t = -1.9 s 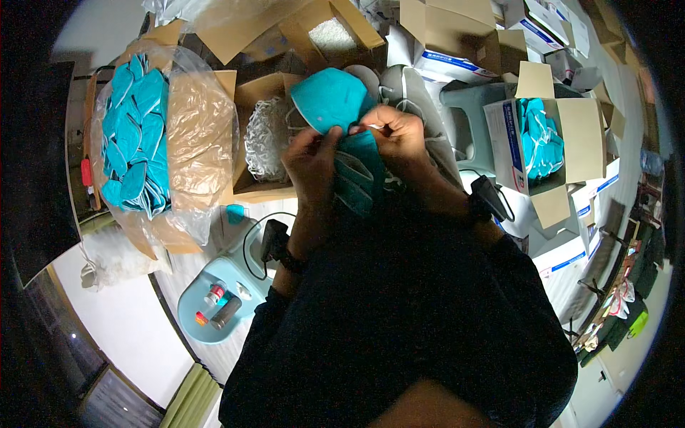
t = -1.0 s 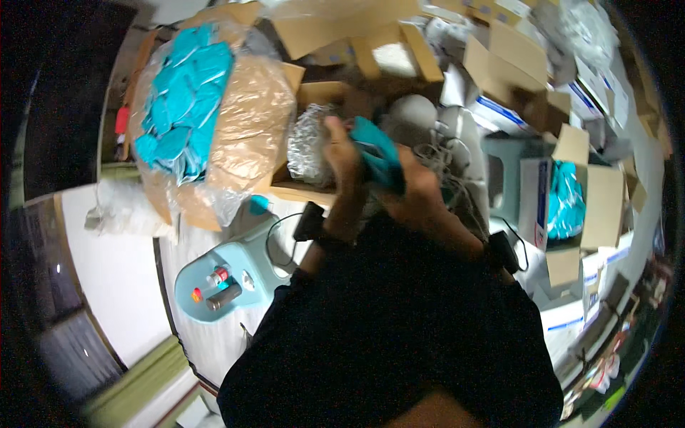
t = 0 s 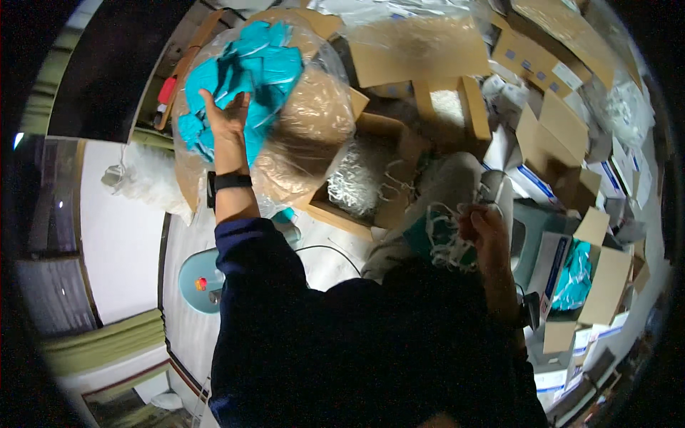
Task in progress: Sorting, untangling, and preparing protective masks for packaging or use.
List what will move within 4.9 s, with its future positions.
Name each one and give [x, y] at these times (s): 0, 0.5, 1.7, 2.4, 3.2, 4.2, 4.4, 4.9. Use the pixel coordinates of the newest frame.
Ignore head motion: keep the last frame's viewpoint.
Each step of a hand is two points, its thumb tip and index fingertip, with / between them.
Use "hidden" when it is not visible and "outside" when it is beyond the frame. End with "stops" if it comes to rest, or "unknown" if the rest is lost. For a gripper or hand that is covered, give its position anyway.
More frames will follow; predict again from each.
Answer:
tangle of white elastic straps: [452, 235] [464, 236] [490, 220] [490, 220] [490, 220] [490, 220] [490, 220] [475, 225]
teal strapless mask: hidden hidden [451, 221] [433, 230] [444, 246] [467, 261] [466, 263] [385, 260]
left hand: [206, 90]/[234, 96] [432, 205]/[426, 198] [444, 230]/[440, 218] [420, 204]/[421, 197] [430, 224]/[429, 222] [447, 253]/[456, 248] [442, 260]/[452, 254] [413, 221]/[410, 222]
right hand: [476, 209]/[467, 207] [507, 232]/[505, 227] [447, 233]/[448, 233] [454, 230]/[465, 214] [476, 233]/[475, 235] [477, 229]/[484, 243] [476, 219]/[485, 234] [452, 245]/[456, 218]

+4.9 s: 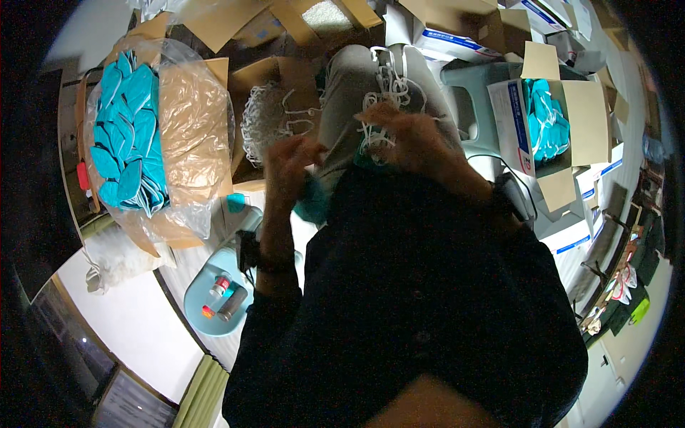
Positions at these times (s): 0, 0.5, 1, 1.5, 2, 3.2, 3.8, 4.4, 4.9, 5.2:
tangle of white elastic straps: [382, 112] [397, 118] [390, 97] [390, 97] [390, 97] [390, 97] [390, 97] [390, 97] [390, 97] [387, 149]
teal strapless mask: [312, 200] [332, 210] [335, 217] [315, 190] [329, 207] [332, 204] [351, 201] [335, 180] [277, 170] [311, 198]
teal strapless mask: hidden [373, 159] [365, 165] [329, 139] [357, 156] [372, 178] [380, 171] [345, 155] [272, 160] [308, 188]
left hand: [316, 144]/[318, 147] [355, 163]/[349, 161] [354, 159]/[348, 148] [297, 140]/[298, 140] [331, 144]/[331, 143] [344, 156]/[349, 151] [356, 150]/[359, 144] [296, 137]/[300, 138] [248, 141]/[264, 146] [286, 166]/[307, 169]
right hand: [377, 145]/[365, 115] [410, 123]/[407, 113] [376, 138]/[365, 131] [409, 162]/[402, 159] [380, 129]/[376, 123] [385, 138]/[367, 96] [377, 143]/[378, 149] [383, 171]/[396, 181] [372, 74]/[378, 44] [381, 162]/[377, 132]

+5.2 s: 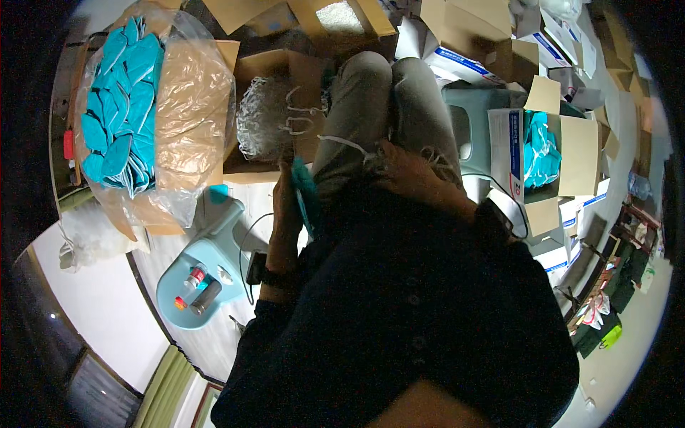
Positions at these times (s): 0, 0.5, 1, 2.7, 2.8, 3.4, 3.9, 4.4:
tangle of white elastic straps: [396, 160] [305, 78] [282, 120] hidden hidden hidden hidden hidden
teal strapless mask: [305, 198] [312, 199] [269, 189] hidden hidden hidden hidden hidden
teal strapless mask: [303, 187] [311, 188] [266, 182] hidden hidden hidden hidden hidden
bunch of teal masks with white straps: [541, 150] [541, 150] [541, 150] [536, 143] [531, 149] [600, 151] [411, 129] [407, 125]
left hand: [284, 162]/[304, 168] [302, 192]/[302, 183] [251, 183]/[257, 185] [379, 88]/[348, 52] [386, 88]/[354, 53] [384, 88]/[363, 59] [378, 101]/[372, 89] [372, 129]/[360, 115]
right hand: [381, 171]/[381, 140] [318, 66]/[309, 57] [322, 107]/[321, 100] [506, 128]/[528, 136] [520, 148]/[533, 146] [578, 158]/[589, 139] [436, 153]/[441, 124] [416, 135]/[419, 124]

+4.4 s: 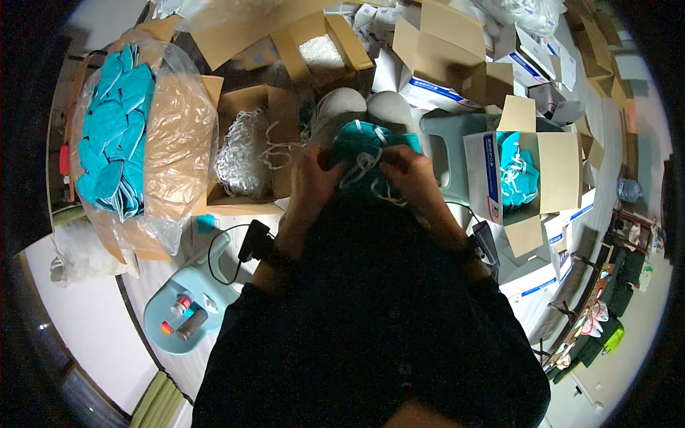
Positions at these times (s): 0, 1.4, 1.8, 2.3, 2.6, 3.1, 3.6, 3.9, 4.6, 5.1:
bunch of teal masks with white straps: [371, 158] [377, 186] stops
teal mask with white straps: hidden [417, 77] [389, 110] [395, 92] [421, 106] [426, 97] [422, 116] [385, 153] [423, 156] [393, 170]
left hand: [341, 164]/[329, 151] [404, 121]/[399, 105] [387, 105]/[385, 106] [384, 97]/[381, 99] [403, 129]/[406, 120] [398, 123]/[388, 97] [356, 125]/[360, 142] [385, 142]/[390, 160] [367, 181]/[358, 205] [372, 174]/[383, 184]
right hand: [384, 167]/[387, 156] [432, 90]/[436, 106] [397, 110]/[399, 101] [413, 90]/[412, 88] [429, 88]/[418, 92] [447, 95]/[438, 87] [440, 105]/[442, 95] [396, 130]/[383, 119] [459, 109]/[464, 117] [439, 146]/[438, 155]

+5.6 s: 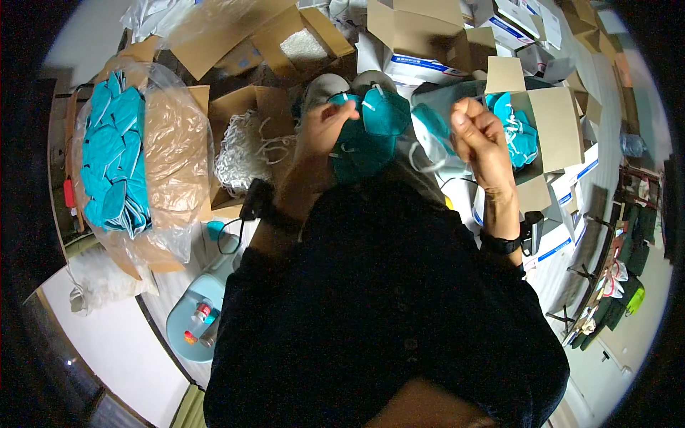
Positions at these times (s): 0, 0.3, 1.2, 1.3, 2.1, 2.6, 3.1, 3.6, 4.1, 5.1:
teal mask with white straps: [433, 134] [433, 174] hidden hidden hidden hidden hidden hidden hidden hidden
teal mask with white straps: [383, 112] [384, 111] [444, 96] [443, 98] [429, 110] [388, 146] [400, 143] [411, 136] [386, 154] [427, 163]
left hand: [356, 105]/[356, 113] [379, 99]/[369, 99] [418, 121]/[411, 106] [419, 123]/[414, 116] [368, 120]/[374, 139] [370, 124]/[372, 142] [386, 125]/[385, 146] [356, 178]/[353, 197] [350, 147]/[356, 159] [346, 83]/[345, 88]
right hand: [455, 112]/[451, 123] [418, 135]/[421, 145] [472, 80]/[467, 79] [471, 80]/[466, 80] [451, 94]/[454, 85] [387, 134]/[376, 124] [393, 106]/[405, 110] [422, 72]/[432, 78] [399, 109]/[408, 110] [417, 119]/[417, 127]

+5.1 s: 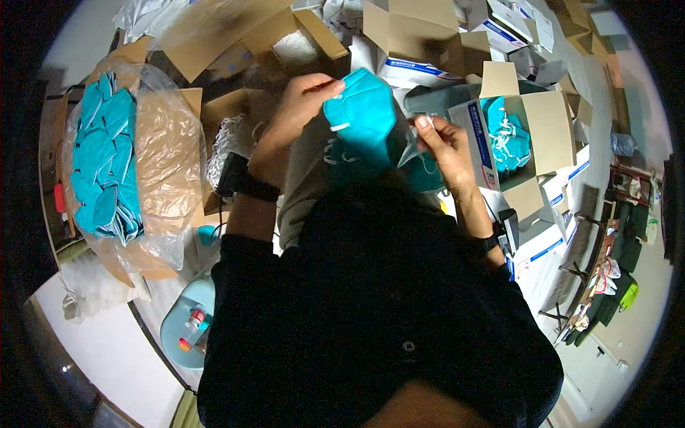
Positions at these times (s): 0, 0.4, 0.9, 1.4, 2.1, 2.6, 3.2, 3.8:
teal mask with white straps: [361, 107] [399, 92] [400, 97] [408, 96] [368, 150] [373, 119] [405, 143] [378, 158]
left hand: [343, 88]/[342, 93] [351, 97]/[351, 98] [381, 132]/[385, 124] [333, 113]/[347, 129] [365, 145]/[364, 149] [387, 143]/[384, 159] [369, 210]/[370, 222] [348, 166]/[359, 169]
right hand: [414, 125]/[413, 132] [420, 84]/[414, 90] [423, 84]/[417, 90] [441, 80]/[440, 86] [370, 131]/[372, 131] [403, 85]/[408, 92] [417, 80]/[420, 85] [407, 103]/[402, 120]

